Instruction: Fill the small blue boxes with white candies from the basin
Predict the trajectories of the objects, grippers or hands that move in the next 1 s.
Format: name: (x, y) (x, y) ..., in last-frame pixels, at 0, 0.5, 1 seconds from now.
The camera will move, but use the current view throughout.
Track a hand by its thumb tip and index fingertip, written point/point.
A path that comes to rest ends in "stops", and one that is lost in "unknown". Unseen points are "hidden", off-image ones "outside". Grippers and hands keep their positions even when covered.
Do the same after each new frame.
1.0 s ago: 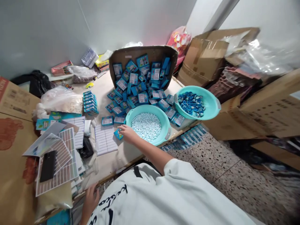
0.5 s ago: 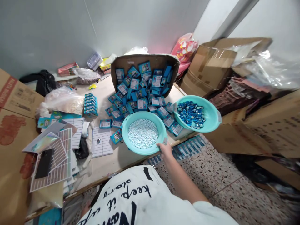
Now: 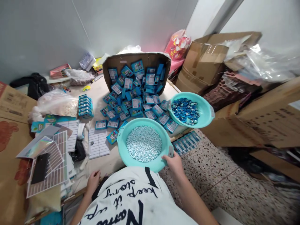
teal basin of white candies: (144, 144) (125, 134) (96, 145)
left hand: (101, 164)/(102, 165) (108, 148)/(102, 137) (80, 172)/(70, 164)
right hand: (162, 155)/(164, 151) (142, 141)/(144, 137) (115, 143)/(117, 138)

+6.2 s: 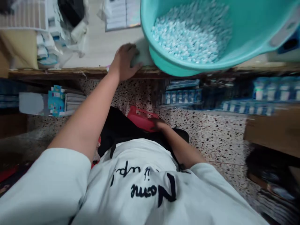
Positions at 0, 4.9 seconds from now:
teal basin of white candies: (211, 28) (196, 39)
red plastic stool: (142, 119) (111, 77)
left hand: (143, 68)/(139, 56) outside
right hand: (150, 131)/(147, 120) (258, 10)/outside

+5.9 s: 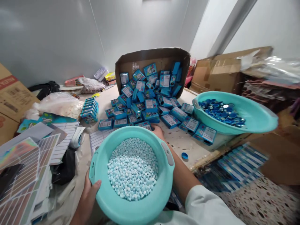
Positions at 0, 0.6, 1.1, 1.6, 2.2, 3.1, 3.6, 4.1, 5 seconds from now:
small blue candy box: hidden (118, 159) (97, 148) (106, 150) (108, 142) (111, 145) (108, 146) (120, 153) (117, 154)
left hand: (98, 174)/(92, 163) (123, 169)/(120, 147) (104, 146)/(100, 140) (101, 145)/(99, 141) (110, 148)/(103, 143) (111, 153)/(106, 141) (104, 153)/(104, 140) (113, 162)/(119, 146) (114, 162)/(120, 147)
right hand: (143, 127)/(146, 126) (122, 162)/(111, 145) (115, 171)/(116, 162) (117, 162)/(118, 151) (122, 164)/(122, 156) (115, 169)/(115, 182) unknown

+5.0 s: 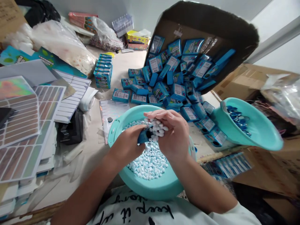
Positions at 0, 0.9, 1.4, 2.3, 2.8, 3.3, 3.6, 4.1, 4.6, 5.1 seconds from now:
small blue candy box: (145, 135) (139, 132) (139, 133) (146, 131) (139, 122) (139, 120) (138, 120) (147, 135) (148, 141) (149, 142)
left hand: (139, 141)/(150, 128) (137, 137)/(144, 124) (138, 139)/(147, 124) (140, 138)/(147, 124) (134, 131)/(137, 117) (133, 130)/(137, 116) (133, 129)/(134, 115) (137, 142)/(147, 131) (139, 146)/(151, 136) (139, 147)/(151, 139)
right hand: (165, 112)/(157, 120) (149, 132)/(144, 133) (150, 131)/(146, 129) (151, 135)/(146, 129) (129, 165)/(125, 151) (127, 142)/(121, 147) (132, 133)/(128, 138) (175, 115)/(173, 124) (177, 120)/(173, 128) (178, 123)/(172, 129)

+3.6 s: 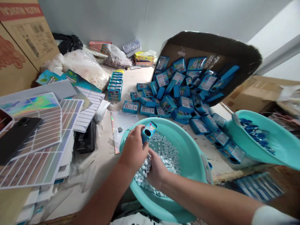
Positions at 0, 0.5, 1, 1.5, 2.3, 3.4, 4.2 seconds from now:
small blue candy box: (148, 132) (158, 147) (159, 154) (160, 155) (161, 148) (155, 142) (142, 131)
left hand: (143, 140)/(145, 127) (148, 154)/(157, 144) (150, 159)/(162, 149) (149, 160)/(161, 151) (149, 155)/(160, 140) (147, 151)/(156, 129) (143, 138)/(139, 121)
right hand: (142, 145)/(138, 149) (186, 129)/(185, 137) (189, 134)/(185, 142) (190, 137)/(185, 142) (181, 136)/(175, 132) (162, 139)/(159, 137) (158, 136)/(156, 134)

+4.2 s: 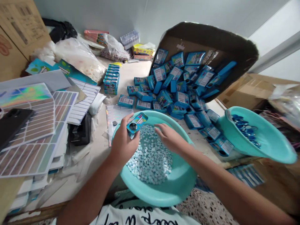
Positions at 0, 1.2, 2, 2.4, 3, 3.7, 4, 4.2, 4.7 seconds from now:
small blue candy box: (136, 124) (139, 122) (151, 146) (150, 145) (149, 144) (149, 145) (148, 142) (149, 142) (139, 133)
left hand: (137, 131)/(133, 114) (135, 132)/(135, 114) (142, 153)/(153, 140) (141, 150)/(151, 143) (141, 150)/(152, 138) (138, 153)/(158, 139) (140, 150)/(157, 135) (141, 150)/(157, 133) (139, 140)/(145, 127)
right hand: (152, 129)/(150, 128) (131, 138)/(125, 143) (180, 120)/(179, 126) (175, 121)/(171, 128) (177, 121)/(167, 128) (177, 123)/(166, 137) (183, 125)/(167, 141) (190, 128)/(171, 142) (146, 140)/(136, 131)

